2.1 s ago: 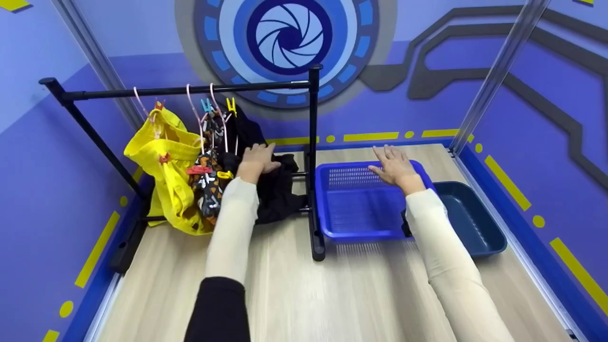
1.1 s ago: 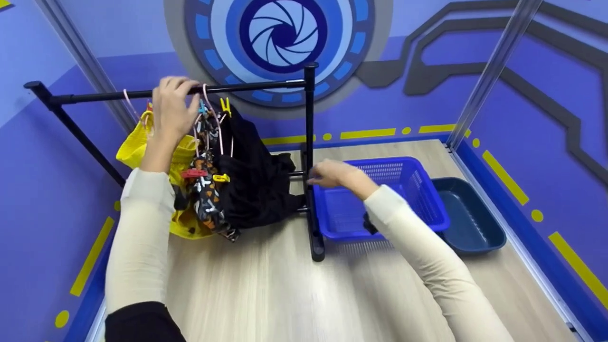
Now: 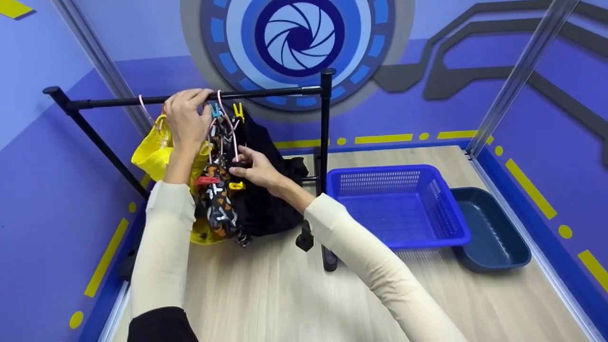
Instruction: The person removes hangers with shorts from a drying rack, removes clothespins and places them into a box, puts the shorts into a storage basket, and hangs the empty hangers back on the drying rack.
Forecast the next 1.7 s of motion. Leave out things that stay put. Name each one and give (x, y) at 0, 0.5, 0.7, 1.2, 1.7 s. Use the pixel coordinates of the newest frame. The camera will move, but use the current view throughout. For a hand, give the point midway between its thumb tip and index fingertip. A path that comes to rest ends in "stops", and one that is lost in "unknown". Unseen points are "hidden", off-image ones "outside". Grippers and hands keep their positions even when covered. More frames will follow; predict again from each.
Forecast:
black shorts: (268, 195) (279, 196) (281, 193) (290, 191) (315, 173)
pink wire hanger: (232, 131) (248, 122) (251, 115) (266, 127) (287, 112)
yellow clothespin: (237, 185) (259, 177) (266, 173) (317, 169) hidden
right hand: (239, 161) (254, 156) (257, 151) (293, 152) (329, 122)

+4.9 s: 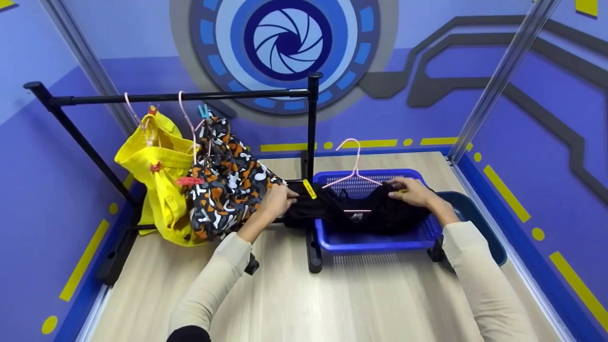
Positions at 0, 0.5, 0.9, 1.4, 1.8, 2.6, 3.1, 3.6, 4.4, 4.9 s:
yellow clothespin: hidden (403, 183) (400, 179) (400, 180) (400, 181) (408, 171) (434, 145) (464, 168) (459, 226) hidden
right hand: (391, 193) (401, 189) (402, 178) (401, 179) (402, 179) (410, 163) (433, 147) (466, 170) (468, 230) (467, 236)

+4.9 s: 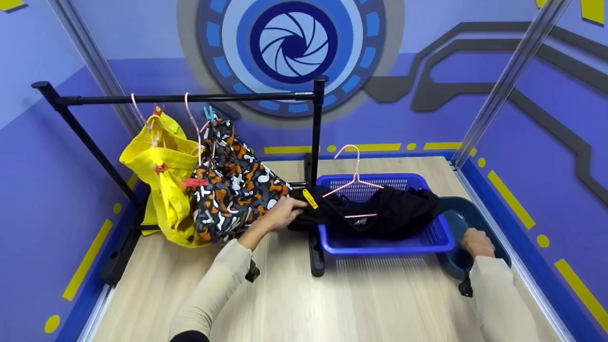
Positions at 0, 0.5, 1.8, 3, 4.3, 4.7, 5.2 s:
pink wire hanger: (357, 189) (357, 188) (366, 197) (365, 195) (367, 198) (359, 197) (362, 200)
yellow clothespin: (311, 199) (311, 199) (315, 201) (319, 204) (324, 194) (333, 175) (398, 133)

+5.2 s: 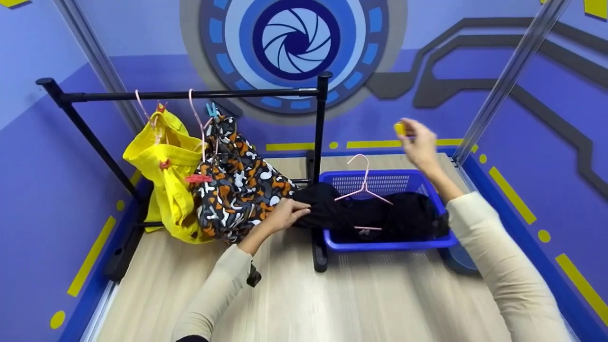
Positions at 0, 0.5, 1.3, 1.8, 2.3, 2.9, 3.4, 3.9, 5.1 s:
pink wire hanger: (365, 196) (365, 197) (364, 196) (364, 196) (363, 195) (368, 199) (371, 202) (373, 202) (370, 177)
yellow clothespin: (401, 129) (456, 149) (460, 230) (468, 244) (477, 235) stops
left hand: (314, 211) (314, 212) (314, 212) (313, 212) (313, 213) (317, 212) (338, 211) (341, 205) (339, 189)
right hand: (403, 132) (457, 154) (469, 235) (473, 247) unknown

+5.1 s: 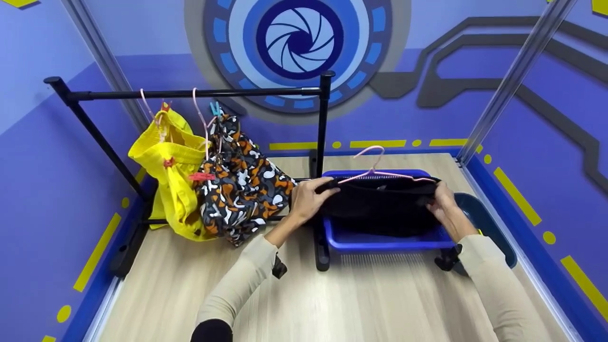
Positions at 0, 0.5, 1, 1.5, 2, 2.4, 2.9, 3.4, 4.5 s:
pink wire hanger: (372, 177) (372, 173) (376, 174) (376, 154) (385, 157) (397, 165) (397, 164) (420, 158) (432, 153)
left hand: (341, 188) (339, 186) (342, 186) (345, 176) (352, 179) (358, 182) (354, 181) (337, 172) (352, 215)
right hand: (435, 188) (428, 188) (427, 190) (413, 194) (454, 166) (418, 160) (422, 163) (447, 163) (445, 172)

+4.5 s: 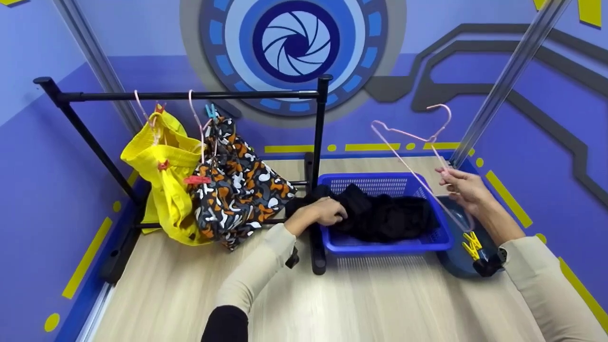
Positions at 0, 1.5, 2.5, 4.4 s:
black shorts: (372, 216) (354, 213) (354, 213) (361, 214)
pink wire hanger: (427, 157) (378, 186) (299, 143) (274, 143)
left hand: (348, 219) (229, 97) (223, 95) (343, 156)
right hand: (440, 175) (392, 201) (309, 155) (394, 210)

